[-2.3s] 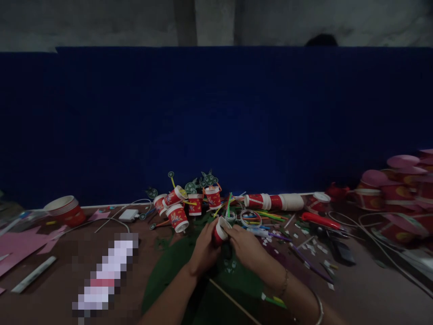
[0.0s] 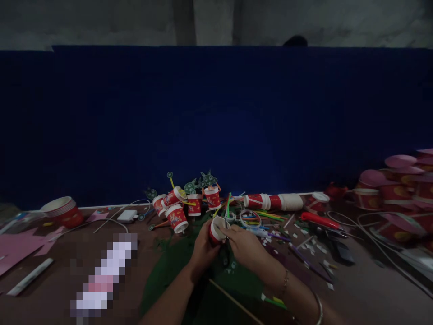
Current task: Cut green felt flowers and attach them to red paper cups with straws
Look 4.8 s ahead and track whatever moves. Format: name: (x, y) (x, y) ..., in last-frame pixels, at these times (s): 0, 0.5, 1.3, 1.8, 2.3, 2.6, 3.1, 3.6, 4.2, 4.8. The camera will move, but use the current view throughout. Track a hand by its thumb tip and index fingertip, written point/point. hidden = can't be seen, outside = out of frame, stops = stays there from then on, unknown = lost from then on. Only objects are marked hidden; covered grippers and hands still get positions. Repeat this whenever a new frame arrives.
red paper cup: (217, 230) (204, 223) (209, 226) (217, 229) (218, 230) (224, 242) (215, 232) (218, 231) (227, 239) (228, 242)
black-handled scissors: (226, 237) (235, 239) (249, 267) stops
thin wooden stick: (235, 302) (235, 302) (253, 273) (257, 268) (256, 264) (251, 265) (263, 260) (234, 240) (239, 222) (237, 227)
left hand: (223, 241)/(217, 221) (213, 227)/(199, 216) (217, 233)/(205, 217) (222, 242)/(212, 219) (222, 243)/(213, 219) (228, 250)/(224, 226) (218, 233)/(209, 219) (228, 243)/(216, 220) (233, 254)/(223, 227) (234, 258)/(227, 230)
right hand: (231, 239)/(219, 230) (245, 252)/(239, 243) (228, 238)/(228, 250) (228, 237)/(229, 251) (227, 238)/(227, 250) (231, 236)/(228, 246) (239, 241)/(241, 253) (225, 240)/(224, 241) (232, 229)/(229, 221) (233, 229)/(236, 236)

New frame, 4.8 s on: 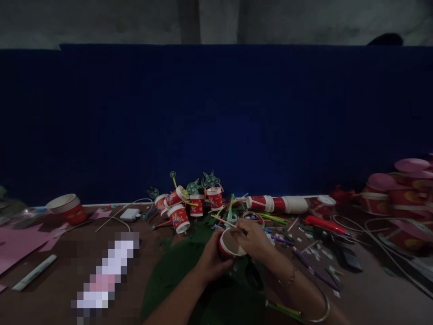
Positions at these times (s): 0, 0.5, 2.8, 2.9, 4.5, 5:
red paper cup: (231, 244) (216, 230) (207, 222) (207, 222) (212, 225) (201, 221)
black-handled scissors: (252, 269) (252, 269) (222, 243) (222, 241) (222, 242) (231, 254)
thin wooden stick: (240, 229) (232, 223) hidden hidden (237, 306) (237, 306)
left hand: (236, 260)/(230, 232) (224, 238)/(216, 224) (203, 220)/(213, 224) (203, 220)/(214, 224) (213, 226)/(215, 224) (205, 221)/(204, 220)
right hand: (236, 231)/(238, 238) (229, 228)/(220, 225) (231, 250)/(219, 238) (230, 249)/(218, 239) (232, 247)/(224, 238) (239, 250)/(231, 248)

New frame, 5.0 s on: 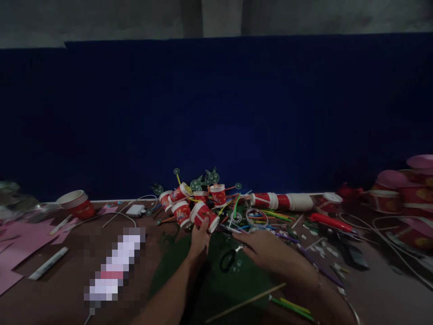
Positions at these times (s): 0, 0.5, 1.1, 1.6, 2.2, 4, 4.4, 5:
red paper cup: (204, 217) (207, 223) (222, 233) (224, 234) (222, 233) hidden (213, 220) (231, 224)
black-handled scissors: (235, 248) (249, 252) stops
thin wooden stick: (246, 302) (245, 303) (265, 215) (248, 215) (246, 218) (248, 234) hidden hidden
left hand: (209, 217)/(208, 216) (220, 227)/(213, 220) (231, 240)/(220, 221) stops
right hand: (243, 246)/(234, 243) (251, 296)/(246, 290) (266, 210)/(263, 205) (241, 222)/(234, 219) (239, 226)/(231, 222) (272, 245)/(281, 260) unknown

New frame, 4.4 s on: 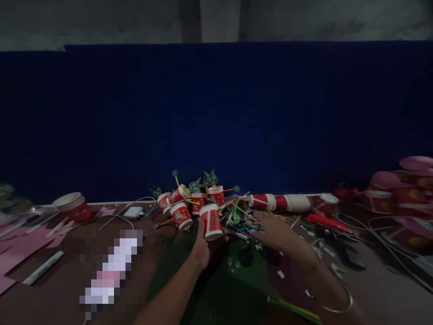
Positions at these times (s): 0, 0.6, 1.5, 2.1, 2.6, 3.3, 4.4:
red paper cup: (212, 222) (230, 226) (232, 234) (232, 253) (224, 226) (209, 231) (209, 231)
left hand: (202, 219)/(219, 224) (223, 235)/(221, 214) (222, 238)/(225, 218) (224, 230)/(223, 234) (229, 267)/(227, 253) unknown

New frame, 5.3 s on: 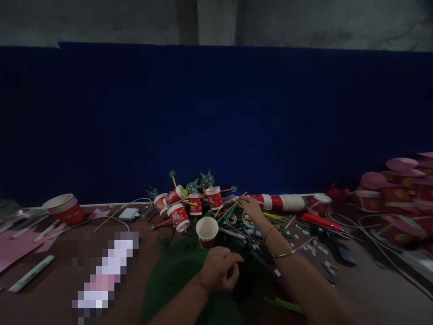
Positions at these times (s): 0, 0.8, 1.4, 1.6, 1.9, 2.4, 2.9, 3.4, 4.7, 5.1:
black-handled scissors: (244, 247) (244, 247) (244, 247) (244, 247) (244, 247) (247, 248) (251, 244) (252, 258) (254, 231) (250, 244)
thin wooden stick: hidden (260, 255) (260, 255) (275, 293) hidden hidden hidden hidden hidden hidden
red and green straws: (237, 205) (239, 220) (235, 234) (230, 237) (229, 235) (226, 237) (223, 240) (224, 239) (227, 236) (224, 241)
left hand: (234, 266)/(243, 263) (232, 253)/(230, 251) (241, 244)/(242, 245) (238, 242)/(239, 242) (234, 240)/(237, 241) (232, 237)/(235, 240) (229, 235)/(231, 240) (225, 233)/(229, 240) (232, 238)/(235, 239) (228, 235)/(231, 244)
right hand: (241, 200)/(236, 201) (246, 212)/(250, 209) (259, 248)/(255, 247) (274, 282)/(268, 281) (271, 247)/(264, 247) (250, 255)/(254, 241) (265, 251)/(258, 243) (243, 245)/(240, 251) (244, 228)/(247, 226) (252, 247)/(250, 242)

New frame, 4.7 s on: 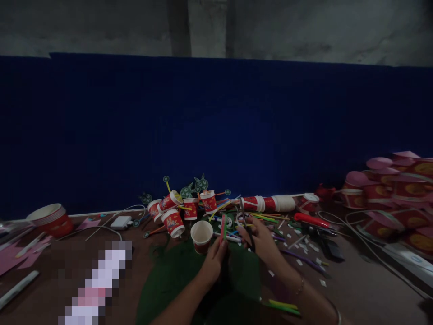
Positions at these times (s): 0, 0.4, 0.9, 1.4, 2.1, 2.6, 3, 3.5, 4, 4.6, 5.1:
black-handled scissors: (246, 231) (244, 246) (244, 257) stops
red and green straws: (222, 239) (219, 244) (221, 239) (224, 244) (217, 253) (218, 256) (219, 252) (228, 268) (222, 256) (225, 254) (225, 260)
left hand: (227, 241)/(230, 242) (223, 238)/(226, 247) (227, 241)/(229, 248) (231, 245)/(234, 246) (222, 244)/(223, 251) (224, 245)/(226, 252) (224, 246)/(228, 254) (237, 263)/(234, 273) (226, 238)/(234, 248) (232, 243)/(238, 253) (229, 243)/(236, 256)
right hand: (238, 230)/(241, 228) (247, 249)/(245, 244) (228, 225)/(227, 228) (233, 226)/(232, 230) (235, 225)/(232, 229) (231, 224)/(231, 224) (233, 219)/(234, 229) (267, 201)/(263, 213) (238, 224)/(247, 237) (234, 229)/(235, 232) (253, 207)/(253, 211)

